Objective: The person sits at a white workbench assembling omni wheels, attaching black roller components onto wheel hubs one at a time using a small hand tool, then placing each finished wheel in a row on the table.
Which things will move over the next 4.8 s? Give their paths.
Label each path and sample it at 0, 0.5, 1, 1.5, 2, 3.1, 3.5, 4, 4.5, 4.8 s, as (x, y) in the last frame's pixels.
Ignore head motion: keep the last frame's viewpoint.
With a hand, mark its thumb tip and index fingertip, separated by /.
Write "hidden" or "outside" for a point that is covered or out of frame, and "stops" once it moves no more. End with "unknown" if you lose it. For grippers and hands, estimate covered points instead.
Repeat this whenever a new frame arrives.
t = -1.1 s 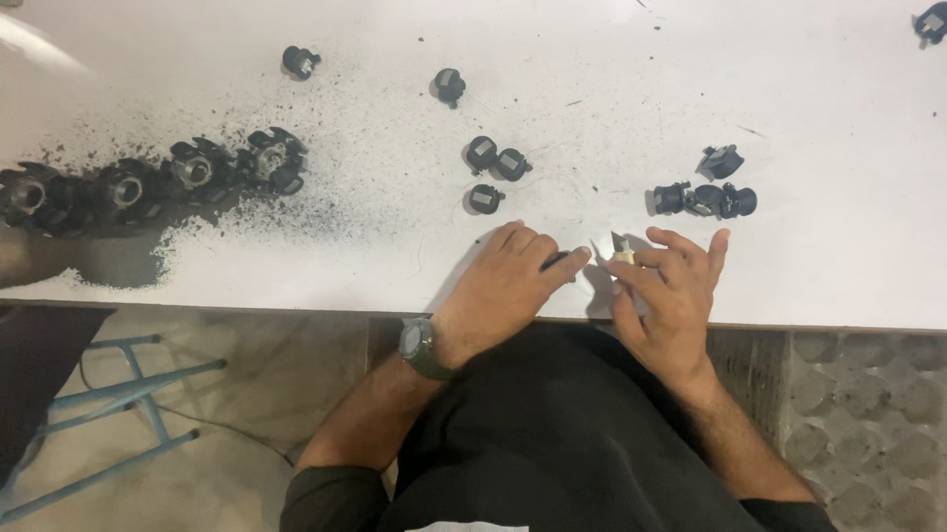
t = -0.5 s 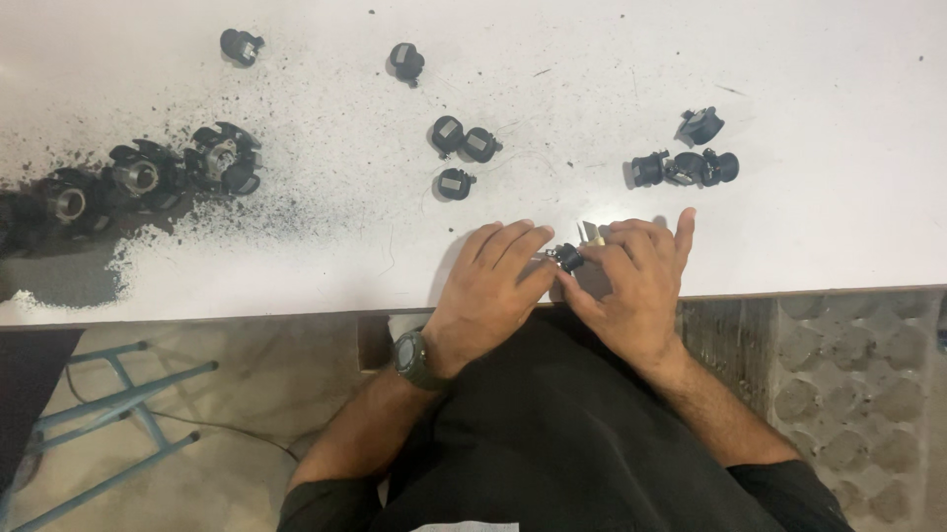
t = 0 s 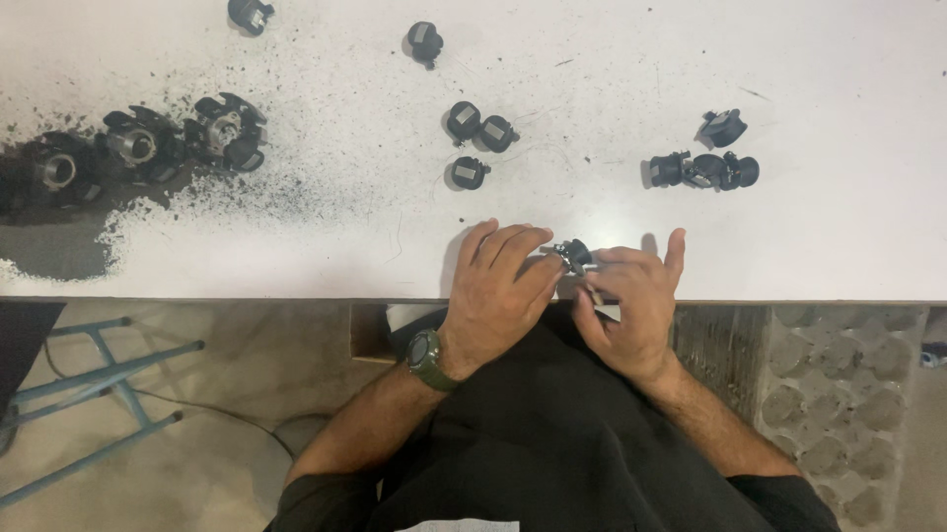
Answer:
small knife with taped handle: (601, 300) (596, 302) (596, 302) (593, 307) (600, 306) (598, 234) (597, 234) (602, 239) stops
right hand: (584, 288)/(593, 278) (578, 287)/(584, 280) (579, 288)/(585, 284) (577, 286)/(580, 286) (581, 286)/(585, 283) (577, 275)/(588, 247) (578, 277)/(584, 248) (577, 281)/(589, 252) stops

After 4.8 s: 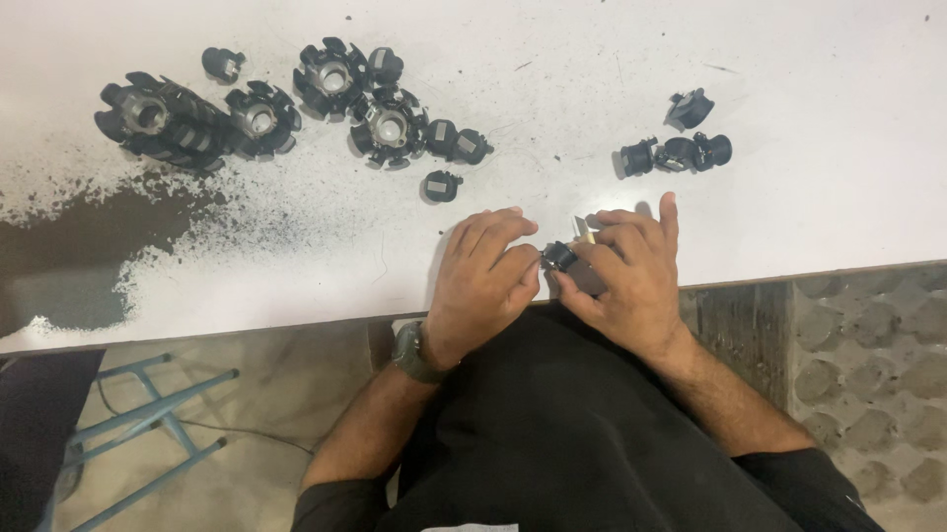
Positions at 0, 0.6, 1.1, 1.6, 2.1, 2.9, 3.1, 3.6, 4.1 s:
small knife with taped handle: (584, 235) (588, 238) (588, 239) (587, 233) (600, 228) (604, 303) (608, 302) (619, 230) (576, 224)
black roller component: (558, 256) (561, 257) (562, 256) (562, 258) (563, 254) (570, 262) (577, 261) (661, 177) (661, 177)
black roller component: (441, 186) (441, 186) (441, 186) (441, 186) (441, 186) (441, 186) (441, 186) (470, 203) (546, 250)
left hand: (532, 263)/(533, 255) (542, 281)/(544, 263) (541, 273)/(540, 261) (545, 259)/(541, 251) (544, 261)/(536, 255) (554, 272)/(546, 268) (564, 271)/(553, 267) (491, 209)/(485, 185) (510, 247)/(520, 187)
right hand: (563, 275)/(574, 252) (563, 276)/(577, 253) (562, 277)/(577, 253) (569, 277)/(576, 249) (582, 269)/(588, 248) (581, 289)/(586, 284) (589, 283)/(592, 275) (625, 253)/(609, 239) (555, 269)/(561, 238)

